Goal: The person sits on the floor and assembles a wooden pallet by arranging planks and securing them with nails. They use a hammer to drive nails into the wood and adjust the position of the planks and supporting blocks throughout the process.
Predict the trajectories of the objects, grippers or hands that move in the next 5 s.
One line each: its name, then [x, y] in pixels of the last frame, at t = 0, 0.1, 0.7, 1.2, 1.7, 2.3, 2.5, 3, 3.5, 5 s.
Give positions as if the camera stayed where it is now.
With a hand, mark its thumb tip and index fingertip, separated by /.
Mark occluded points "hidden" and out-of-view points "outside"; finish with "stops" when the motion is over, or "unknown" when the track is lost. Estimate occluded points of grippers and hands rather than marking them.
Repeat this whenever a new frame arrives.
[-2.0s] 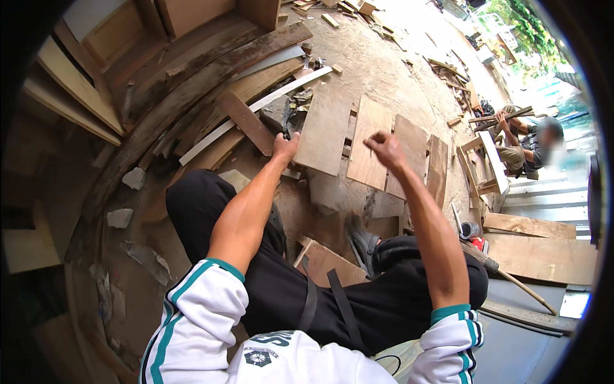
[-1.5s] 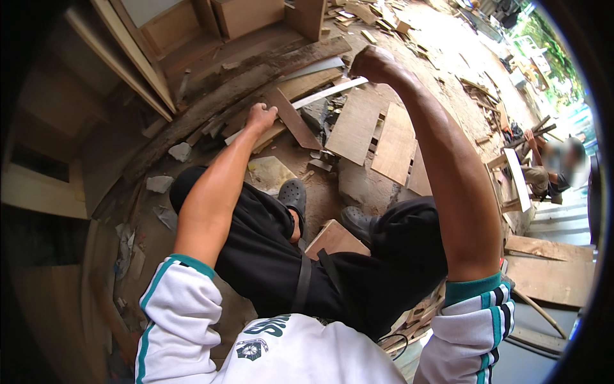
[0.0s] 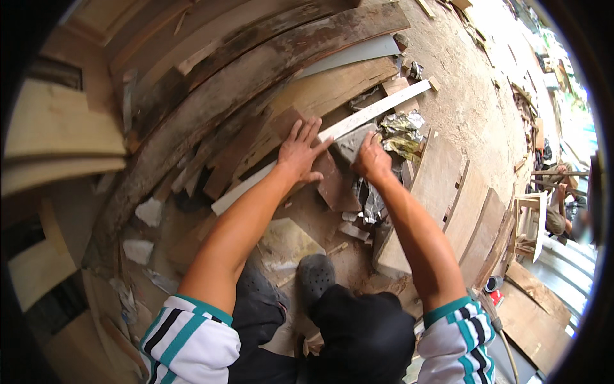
short reddish-brown plank: [319, 163] [319, 163] [319, 163] [319, 163] [319, 163] [319, 163] [331, 172] [327, 165] [320, 171] [320, 171]
gray concrete block: [391, 252] [391, 252] [391, 252] [391, 252] [391, 252] [391, 252] [391, 252] [391, 252] [389, 254] [361, 233]
thin metal nail: hidden hidden hidden hidden [355, 259] [337, 267] [339, 255] hidden hidden hidden
right hand: [359, 161]/[374, 132] [356, 160]/[370, 133] [357, 150]/[366, 137] [331, 218]/[340, 210] [338, 271]/[346, 269] [341, 276]/[342, 273] [331, 265]/[330, 263] [357, 252]/[370, 246] [365, 262]/[406, 250] [370, 248]/[373, 237]

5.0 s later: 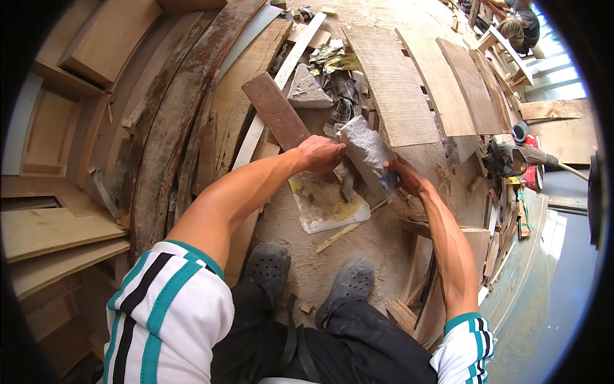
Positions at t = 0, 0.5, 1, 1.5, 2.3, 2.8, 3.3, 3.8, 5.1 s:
gray concrete block: [367, 154] [375, 153] [400, 165] [431, 186] [452, 205] stops
gray concrete block: [462, 149] [462, 149] [462, 149] [462, 149] [462, 146] [454, 148] [420, 175] [383, 167] [374, 181]
left hand: [339, 159]/[336, 153] [346, 154]/[344, 148] [360, 198]/[363, 188] [361, 204]/[359, 198] [353, 189]/[350, 182] [350, 187]/[348, 180] [352, 150]/[346, 148] [334, 140]/[332, 146] [334, 149]/[335, 155]
right hand: [386, 161]/[384, 157] [381, 169]/[396, 153] [412, 185]/[424, 157] [450, 205]/[455, 182] [443, 145]/[472, 156] [451, 160]/[470, 151] [440, 181]/[445, 182] [410, 177]/[408, 180] [400, 211]/[412, 182]

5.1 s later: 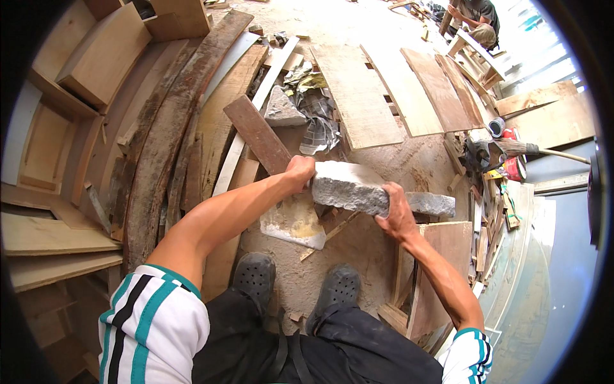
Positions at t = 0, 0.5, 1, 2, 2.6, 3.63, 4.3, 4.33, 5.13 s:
gray concrete block: [350, 188] [344, 204] [356, 204] [355, 183] [341, 177] [345, 178] [343, 162] stops
left hand: [311, 162]/[313, 168] [325, 159]/[319, 164] [340, 166]/[339, 171] [323, 217]/[317, 212] [316, 116]/[315, 121] [345, 106]/[342, 111] [348, 105]/[342, 111] [348, 104]/[341, 110] [353, 105]/[349, 109]
right hand: [378, 213]/[385, 184] [356, 221]/[380, 201] [330, 239]/[376, 199] [370, 198]/[383, 166] [359, 189]/[375, 155] [349, 199]/[370, 175] [345, 180]/[367, 162] [344, 179]/[367, 162] [355, 177]/[385, 156]

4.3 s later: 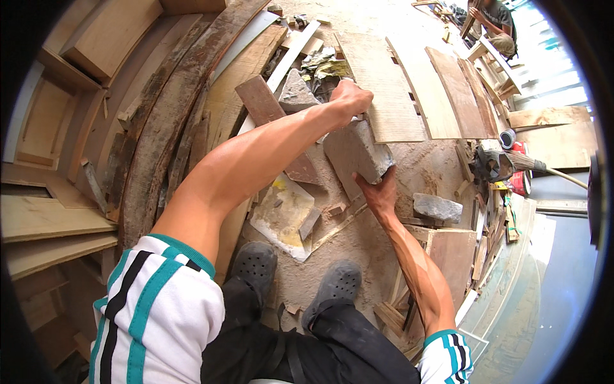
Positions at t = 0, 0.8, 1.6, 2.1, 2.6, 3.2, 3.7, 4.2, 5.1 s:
left hand: [370, 98]/[362, 102] [376, 100]/[371, 102] [350, 87]/[348, 92] [367, 89]/[361, 89] [383, 91]/[379, 89] [379, 96]/[377, 91] [375, 94]/[369, 89] [370, 95]/[365, 90] [374, 99]/[370, 96]
right hand: [358, 175]/[382, 160] [370, 175]/[402, 156] [378, 136]/[393, 121] [393, 130]/[395, 116] [384, 126]/[384, 114] [410, 150]/[407, 162] [478, 160]/[472, 165] [467, 200]/[470, 205] [460, 191]/[465, 192]

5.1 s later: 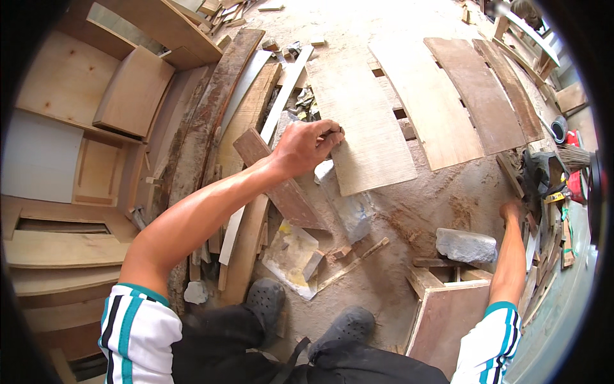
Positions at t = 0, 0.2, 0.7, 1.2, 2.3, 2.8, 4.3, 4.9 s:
wooden-handled claw hammer: hidden hidden [482, 210] [399, 234] [433, 230] [362, 139] [362, 135] [361, 132]
left hand: [337, 139]/[335, 134] [331, 139]/[329, 134] [341, 133]/[341, 128] stops
right hand: [499, 202]/[505, 202] [502, 204]/[505, 205] [483, 218]/[487, 227] [403, 244]/[414, 253] [415, 237]/[426, 245] [343, 154]/[369, 151] [344, 152]/[369, 151] [344, 154]/[367, 145]

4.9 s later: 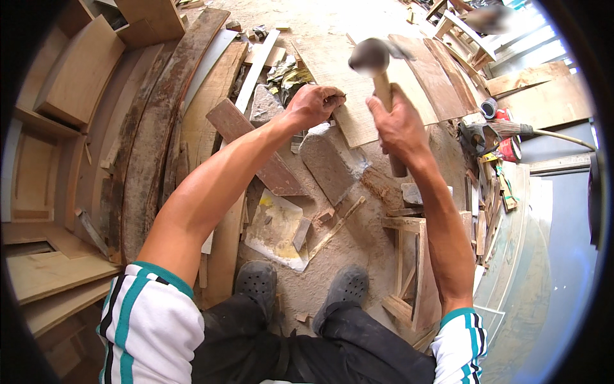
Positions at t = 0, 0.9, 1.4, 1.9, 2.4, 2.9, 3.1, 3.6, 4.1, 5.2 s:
slatted wooden pallet: [386, 84] [388, 82] [391, 74] [392, 70] [389, 72] [394, 72] [392, 73] [388, 72] [387, 77] [398, 73]
wooden-handled claw hammer: [382, 91] [402, 138] [462, 163] [411, 193] [385, 171] [381, 174] [382, 176] [385, 178] [441, 183] [410, 167]
left hand: [343, 100]/[343, 97] [325, 87]/[311, 79] [331, 94]/[318, 101] [336, 100]/[329, 107] [338, 100]/[327, 105] [338, 99]/[326, 105] [338, 98]/[326, 104] [338, 97]/[327, 104] [341, 98]/[329, 100] [342, 90]/[319, 89]
right hand: [373, 105]/[381, 103] [384, 138]/[392, 144] [448, 169]/[451, 175] [394, 191]/[398, 196] [365, 156]/[379, 167] [362, 162]/[375, 171] [362, 162]/[372, 172] [369, 167]/[378, 175] [422, 184]/[429, 185] [401, 178]/[415, 182]

